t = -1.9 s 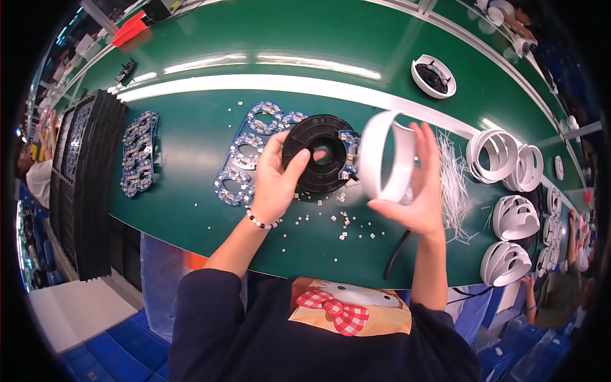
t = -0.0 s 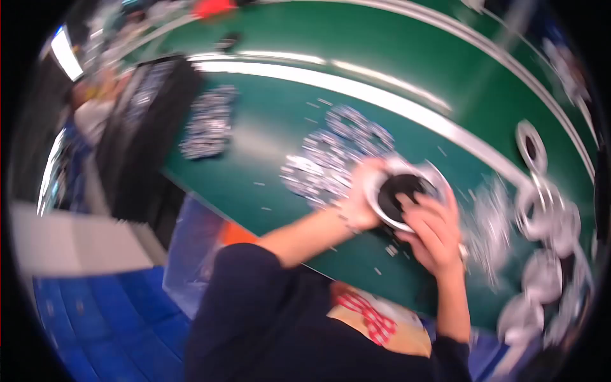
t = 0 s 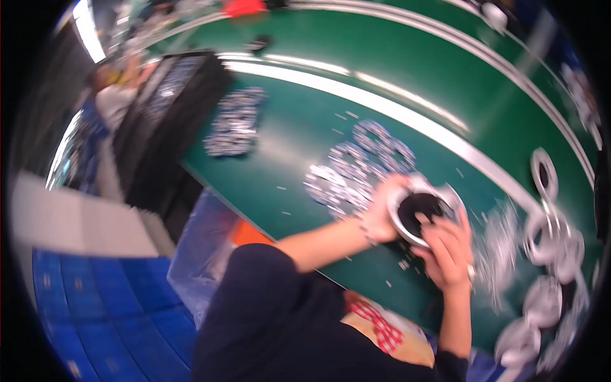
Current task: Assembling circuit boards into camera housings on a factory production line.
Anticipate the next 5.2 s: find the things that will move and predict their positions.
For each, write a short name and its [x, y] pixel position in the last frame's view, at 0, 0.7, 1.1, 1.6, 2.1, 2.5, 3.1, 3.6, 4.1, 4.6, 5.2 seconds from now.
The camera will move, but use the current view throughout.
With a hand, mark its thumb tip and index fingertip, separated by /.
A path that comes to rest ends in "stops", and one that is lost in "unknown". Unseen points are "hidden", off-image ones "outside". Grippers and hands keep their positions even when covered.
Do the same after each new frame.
black disc with circuit board: [422, 213] [457, 214] [468, 225] [466, 231] [484, 246] [493, 252] [474, 253] [457, 150] [466, 112] stops
white plastic housing ring: [426, 212] [457, 213] [468, 229] [469, 228] [482, 249] [490, 248] [472, 252] [458, 153] [466, 112] stops
left hand: [408, 177]/[425, 184] [406, 154]/[434, 167] [416, 171]/[421, 203] [419, 176]/[436, 167] [421, 229]/[452, 192] [433, 251]/[452, 202] [432, 279]/[446, 224] [445, 97]/[439, 116] [413, 80]/[406, 75] [367, 173]/[368, 169] [377, 167]/[374, 163]
right hand: [414, 248]/[426, 237] [427, 234]/[441, 220] [438, 240]/[462, 219] [423, 259]/[446, 246] [481, 203]/[471, 218] [473, 254]/[487, 223] [440, 269]/[471, 233] [480, 246]/[495, 221] [429, 242]/[443, 229] [344, 253]/[350, 218] [344, 254]/[349, 218]

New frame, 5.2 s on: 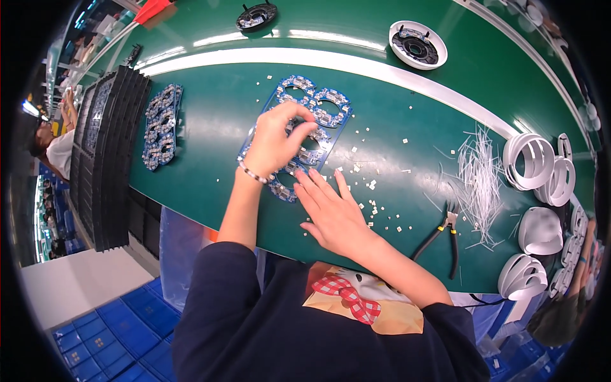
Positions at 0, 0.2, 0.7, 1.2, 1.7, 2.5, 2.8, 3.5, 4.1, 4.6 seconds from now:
left hand: [314, 124]/[309, 121] [331, 134]/[333, 126] [277, 121]/[279, 113] [274, 113]/[275, 112] [285, 129]/[289, 121] [289, 125]/[289, 119] [291, 127]/[291, 122] [284, 128]/[285, 120] [291, 136]/[293, 134] [291, 134]/[291, 131]

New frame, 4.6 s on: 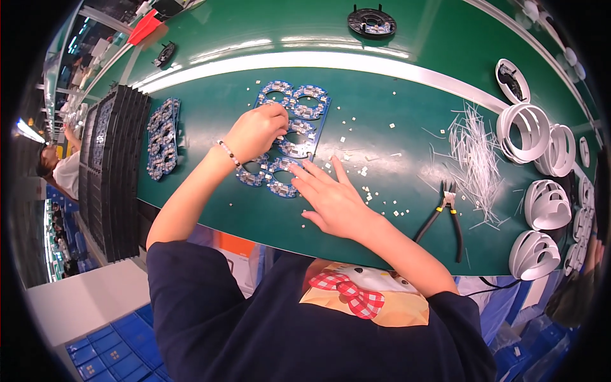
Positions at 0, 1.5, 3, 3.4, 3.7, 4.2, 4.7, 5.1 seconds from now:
black disc with circuit board: [371, 25] [394, 42] [355, 150] [342, 152] [344, 153] [338, 158] [344, 158] [343, 154]
white plastic housing ring: [524, 133] [501, 160] [383, 162] [355, 162] [359, 163] [357, 162] [352, 155] [352, 139]
left hand: [283, 132]/[283, 129] [374, 38]/[368, 25] [336, 139]/[352, 125] [311, 122]/[358, 123] [325, 122]/[366, 116] [305, 123]/[362, 127] [322, 135]/[356, 124] [303, 110]/[344, 108]
right hand: [308, 212]/[297, 181] [535, 165]/[543, 143] [353, 207]/[426, 113] [338, 211]/[391, 111] [344, 208]/[386, 113] [351, 210]/[377, 112] [338, 189]/[382, 115] [360, 181]/[351, 159]

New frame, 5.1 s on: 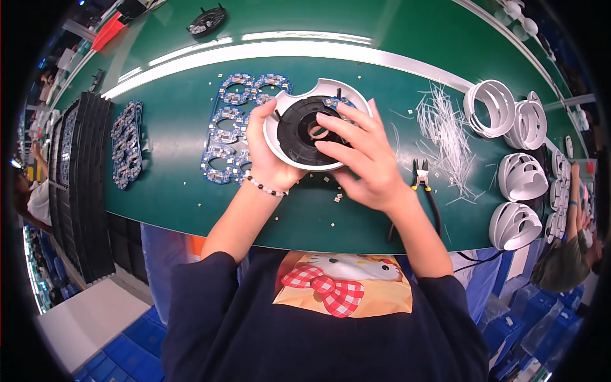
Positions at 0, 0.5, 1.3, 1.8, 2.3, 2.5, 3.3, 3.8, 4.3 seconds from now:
black disc with circuit board: [316, 131] [332, 133] [342, 161] [355, 149] [366, 116] [390, 121] [420, 112] [453, 15] [465, 25]
white plastic housing ring: [318, 125] [337, 135] [342, 136] [355, 117] [368, 91] [390, 96] [424, 111] [453, 15] [466, 26]
black disc with circuit board: [207, 22] [207, 22] [207, 22] [207, 22] [207, 22] [207, 22] [207, 22] [207, 22] [335, 8]
white plastic housing ring: [490, 108] [490, 108] [490, 108] [490, 108] [490, 108] [490, 108] [490, 108] [486, 107] [500, 92]
left hand: [266, 99]/[308, 94] [284, 101]/[328, 102] [333, 159]/[311, 110] [317, 125]/[308, 95] [290, 96]/[294, 75] [323, 117]/[315, 74] [341, 121]/[338, 115] [383, 32]/[386, 31] [320, 9]/outside
right hand: [330, 166]/[319, 144] [349, 155]/[350, 137] [366, 163]/[379, 119] [365, 151]/[377, 103] [374, 138]/[378, 99] [387, 136]/[391, 99] [422, 132]/[437, 90] [500, 107]/[507, 90] [523, 99]/[524, 81]

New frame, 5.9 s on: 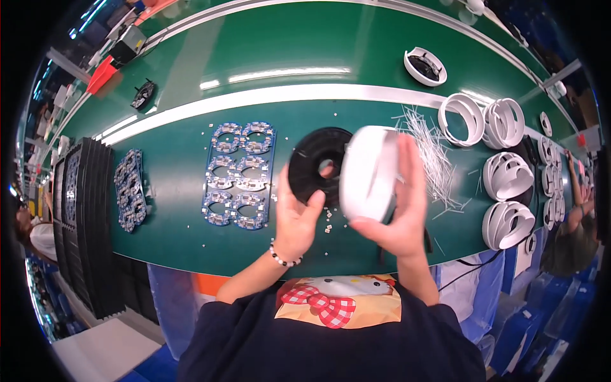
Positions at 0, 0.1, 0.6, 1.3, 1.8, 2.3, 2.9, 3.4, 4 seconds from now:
black disc with circuit board: [323, 168] [334, 173] [317, 196] [314, 196] [316, 184] [319, 182] [337, 201] [340, 205] [344, 188]
white plastic housing ring: [370, 176] [358, 172] [337, 189] [315, 193] [321, 189] [328, 191] [333, 191] [335, 190] [349, 196]
left hand: [325, 193]/[302, 152] [338, 222]/[323, 165] [276, 167]/[316, 159] [253, 173]/[314, 159] [260, 174]/[304, 149] [277, 153]/[328, 151] [307, 194]/[305, 158] [329, 209]/[312, 168] [308, 202]/[303, 178]
right hand: [346, 223]/[408, 139] [332, 217]/[391, 137] [316, 246]/[359, 146] [311, 239]/[333, 150] [306, 237]/[346, 155] [335, 202]/[339, 180] [359, 204]/[374, 163] [365, 208]/[379, 167] [361, 203]/[376, 170]

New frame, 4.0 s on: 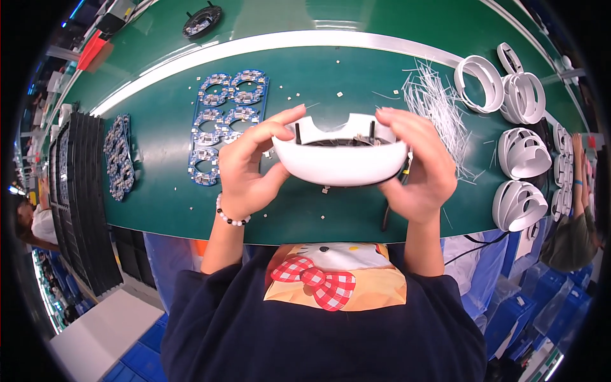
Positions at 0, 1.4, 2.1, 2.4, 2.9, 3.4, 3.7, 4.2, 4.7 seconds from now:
black disc with circuit board: [340, 143] [377, 102] hidden outside outside stops
white plastic housing ring: [341, 153] [380, 91] hidden outside outside stops
black disc with circuit board: [202, 22] [202, 22] [202, 22] [202, 22] outside [283, 3] [229, 47] [250, 79] [277, 89]
white plastic housing ring: [479, 84] [479, 84] [479, 84] [473, 84] [472, 83] [512, 78] [414, 149] [399, 166] [392, 162]
left hand: [299, 159]/[291, 131] [313, 111]/[312, 100] [339, 43]/[356, 12] [350, 11]/[350, 8] outside [303, 2]/outside [263, 49]/[258, 34] [247, 98]/[227, 76] [270, 111]/[250, 84]
right hand: [362, 163]/[382, 123] [378, 126]/[383, 90] [426, 102]/[447, 71] [484, 74]/[490, 53] [483, 64]/[482, 57] [493, 71]/[502, 62] [424, 174]/[420, 154] [397, 205]/[415, 144] [382, 197]/[406, 122]

